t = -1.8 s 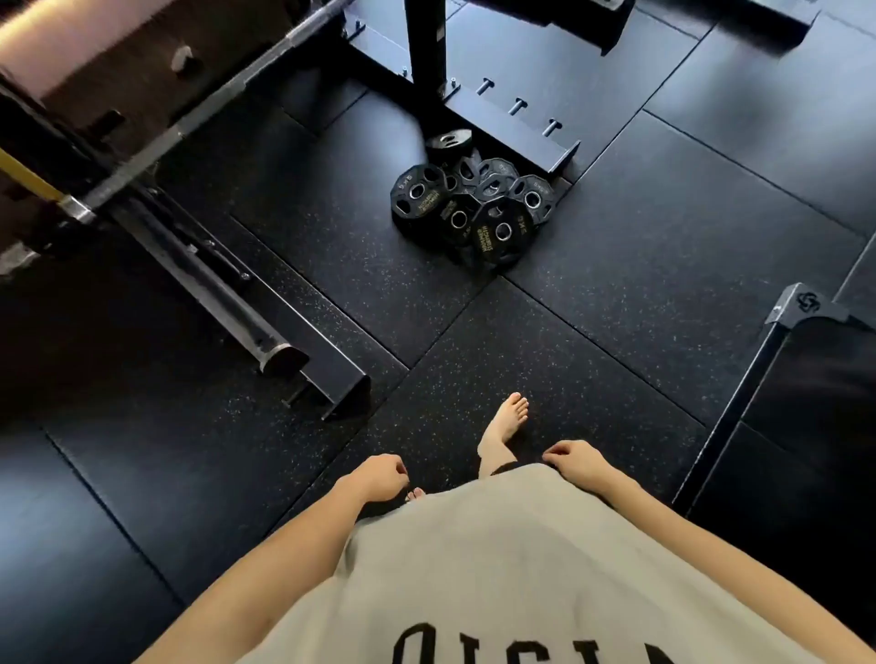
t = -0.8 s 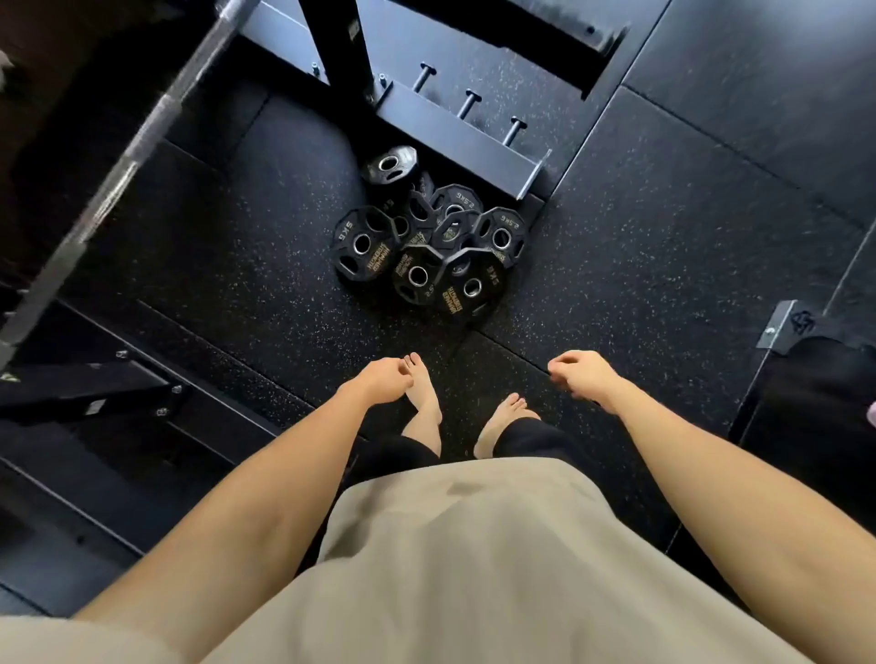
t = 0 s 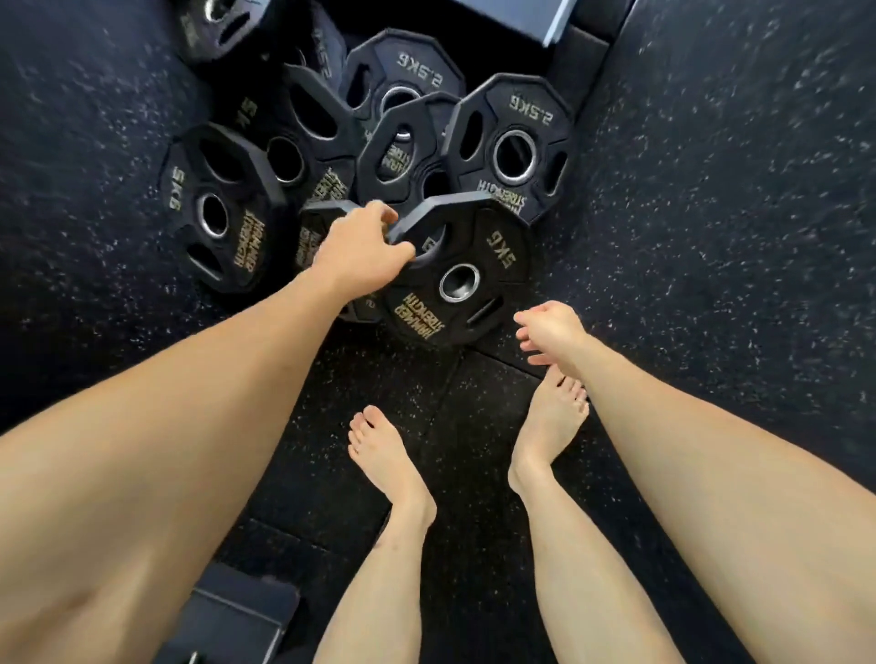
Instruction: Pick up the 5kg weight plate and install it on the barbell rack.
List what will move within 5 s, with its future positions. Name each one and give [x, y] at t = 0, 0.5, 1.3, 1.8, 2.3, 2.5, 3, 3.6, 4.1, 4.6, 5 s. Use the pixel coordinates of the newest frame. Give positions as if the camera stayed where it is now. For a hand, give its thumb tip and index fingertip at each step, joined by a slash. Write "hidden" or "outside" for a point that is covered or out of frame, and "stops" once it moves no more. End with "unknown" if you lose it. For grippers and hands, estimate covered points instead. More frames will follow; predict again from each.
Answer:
black 5kg weight plate: [458, 281] [461, 284] [364, 248] hidden hidden hidden hidden hidden hidden hidden hidden
left hand: [409, 247]/[392, 220] [435, 239]/[415, 234] outside unknown
right hand: [517, 315]/[520, 318] [492, 304]/[510, 307] [619, 92]/[543, 220] unknown

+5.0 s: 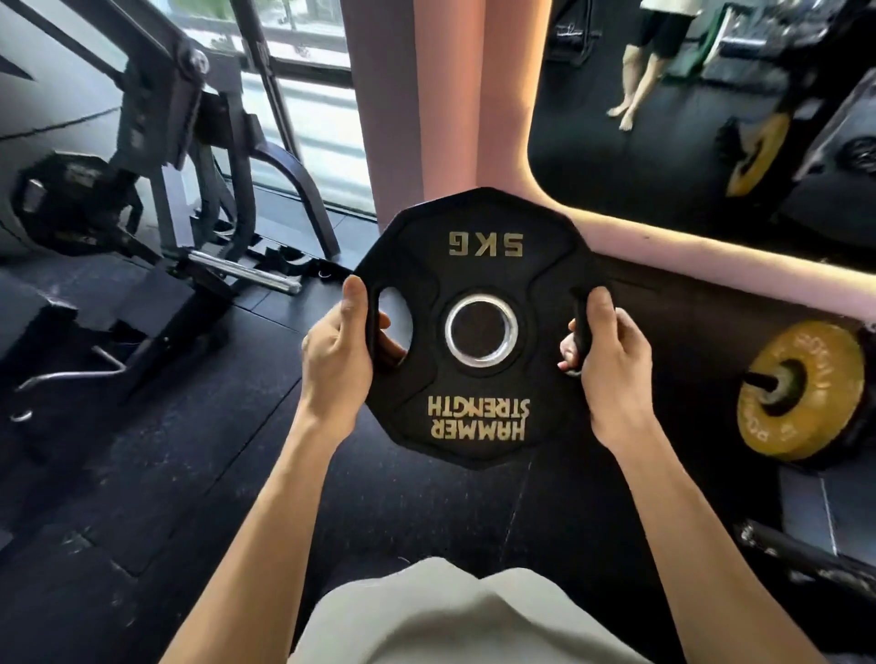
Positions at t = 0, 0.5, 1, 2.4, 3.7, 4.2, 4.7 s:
black 5kg weight plate: [480, 330] [479, 164] [552, 85] outside outside outside outside
left hand: [347, 276]/[390, 325] [409, 113]/[427, 151] [513, 40]/[518, 78] outside outside outside outside
right hand: [598, 289]/[572, 325] [557, 139]/[539, 166] [619, 81]/[599, 98] outside outside outside outside

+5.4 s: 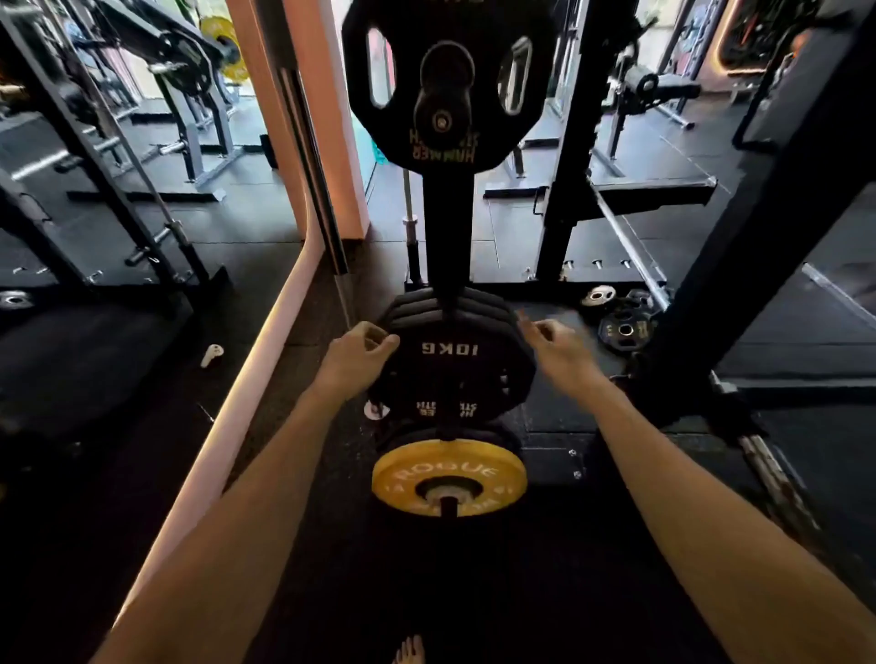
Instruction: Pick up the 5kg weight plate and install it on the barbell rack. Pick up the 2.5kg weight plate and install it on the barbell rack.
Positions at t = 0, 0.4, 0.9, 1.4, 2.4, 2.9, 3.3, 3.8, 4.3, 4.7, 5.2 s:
left hand: [397, 337]/[389, 342] [419, 551]/[404, 553] outside outside outside outside outside outside outside outside outside
right hand: [521, 318]/[522, 337] [529, 539]/[533, 551] outside outside outside outside outside outside outside outside outside

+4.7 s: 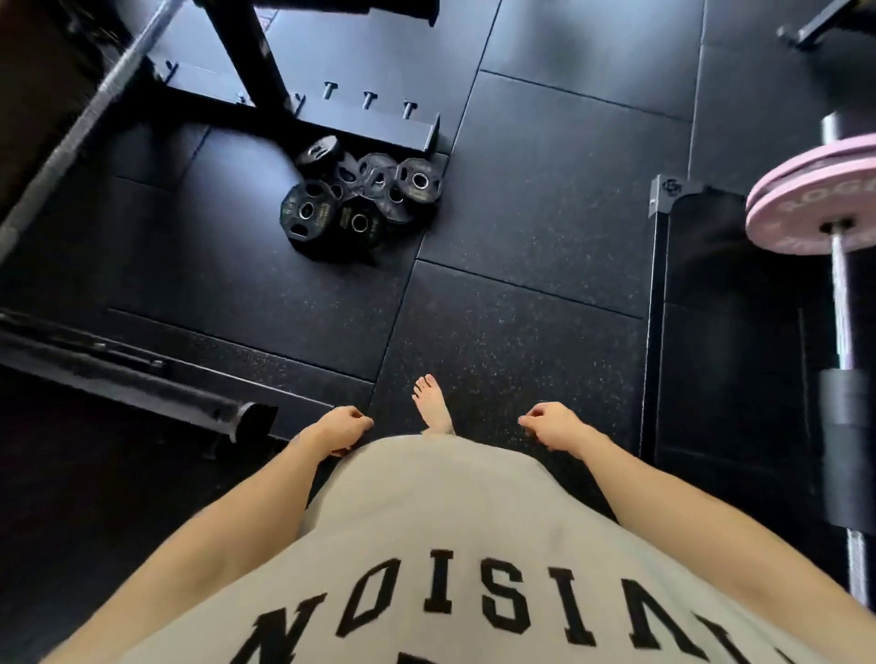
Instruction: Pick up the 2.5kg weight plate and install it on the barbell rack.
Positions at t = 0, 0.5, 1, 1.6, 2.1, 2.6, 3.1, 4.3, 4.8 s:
black 2.5kg weight plate: [359, 222] [359, 222] [359, 222] [359, 222] [360, 227] [349, 208] [303, 95] outside [268, 230]
left hand: [371, 414]/[366, 423] [346, 253]/[346, 263] [325, 170]/[326, 180] [336, 235]/[337, 239] [356, 247]/[346, 252] [337, 226]/[330, 227] [279, 108]/[280, 115] outside [333, 376]/[333, 363]
right hand: [518, 412]/[522, 420] [467, 220]/[472, 228] [407, 121]/[413, 130] [360, 182]/[366, 188] [361, 207]/[368, 200] [360, 188]/[366, 185] [325, 76]/[328, 76] outside [140, 136]/[198, 153]

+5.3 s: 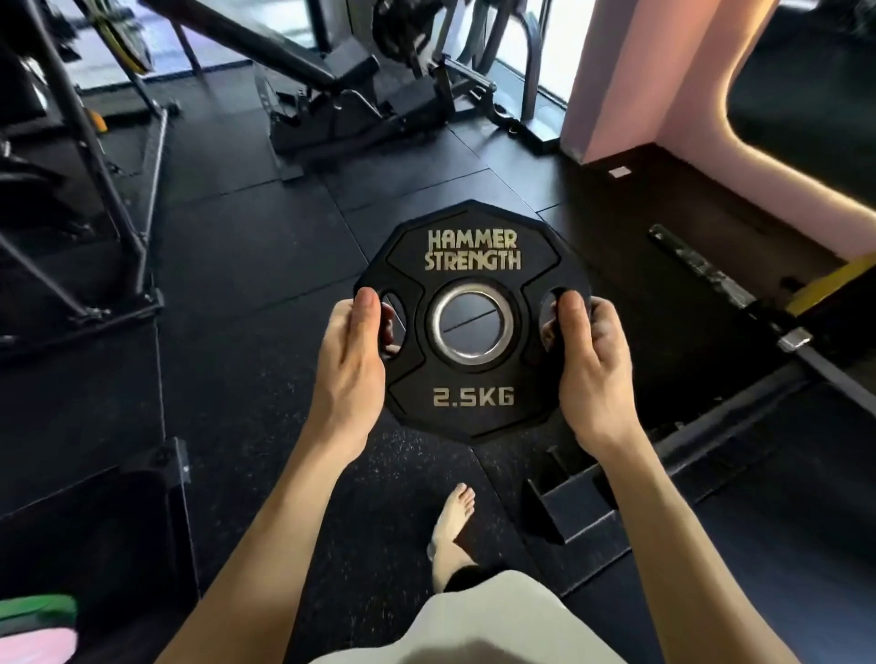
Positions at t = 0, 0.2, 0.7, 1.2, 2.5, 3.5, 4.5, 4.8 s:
black 2.5kg weight plate: [471, 323] [456, 224] [461, 85] [517, 6] outside outside outside outside
left hand: [362, 291]/[393, 323] [371, 193]/[393, 230] [408, 54]/[420, 84] outside/[487, 7] outside outside outside outside
right hand: [572, 295]/[556, 317] [536, 202]/[525, 222] [514, 64]/[506, 79] [558, 1]/[550, 14] outside outside outside outside

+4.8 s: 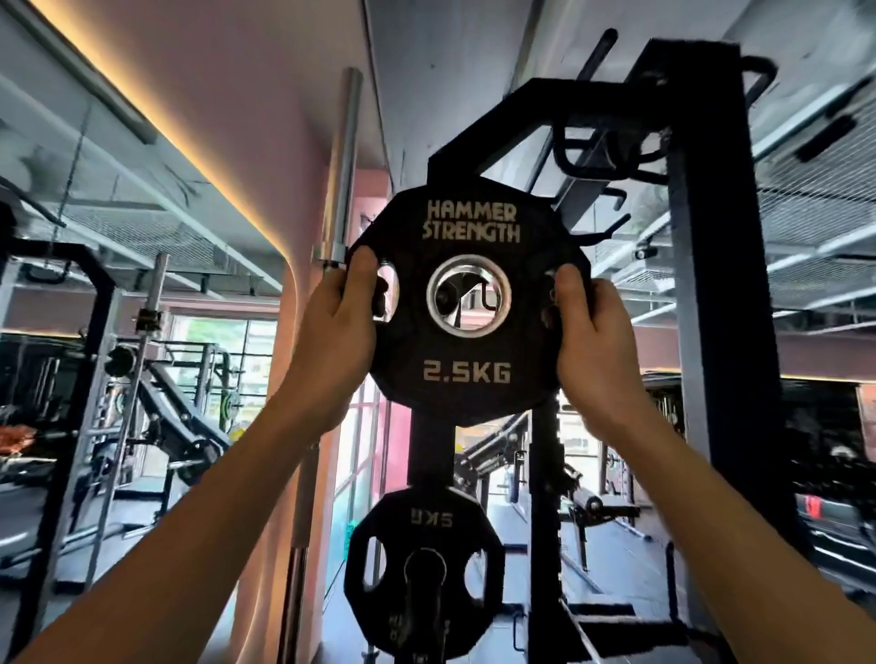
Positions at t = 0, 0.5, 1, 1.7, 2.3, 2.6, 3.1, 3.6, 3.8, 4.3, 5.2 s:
black 2.5kg weight plate: [468, 296] [442, 289] [438, 316] [438, 328] [436, 330] [437, 334] [437, 334] hidden hidden hidden hidden
left hand: [362, 246]/[385, 292] [368, 255]/[383, 292] [382, 291]/[394, 313] [392, 305]/[400, 323] [393, 331]/[390, 334] [397, 404]/[387, 408] [376, 621]/[356, 639] outside outside unknown
right hand: [566, 263]/[547, 293] [513, 261]/[507, 282] [493, 295]/[489, 309] [483, 310]/[482, 325] [478, 330]/[482, 340] [485, 396]/[490, 418] [515, 631]/[522, 654] outside unknown

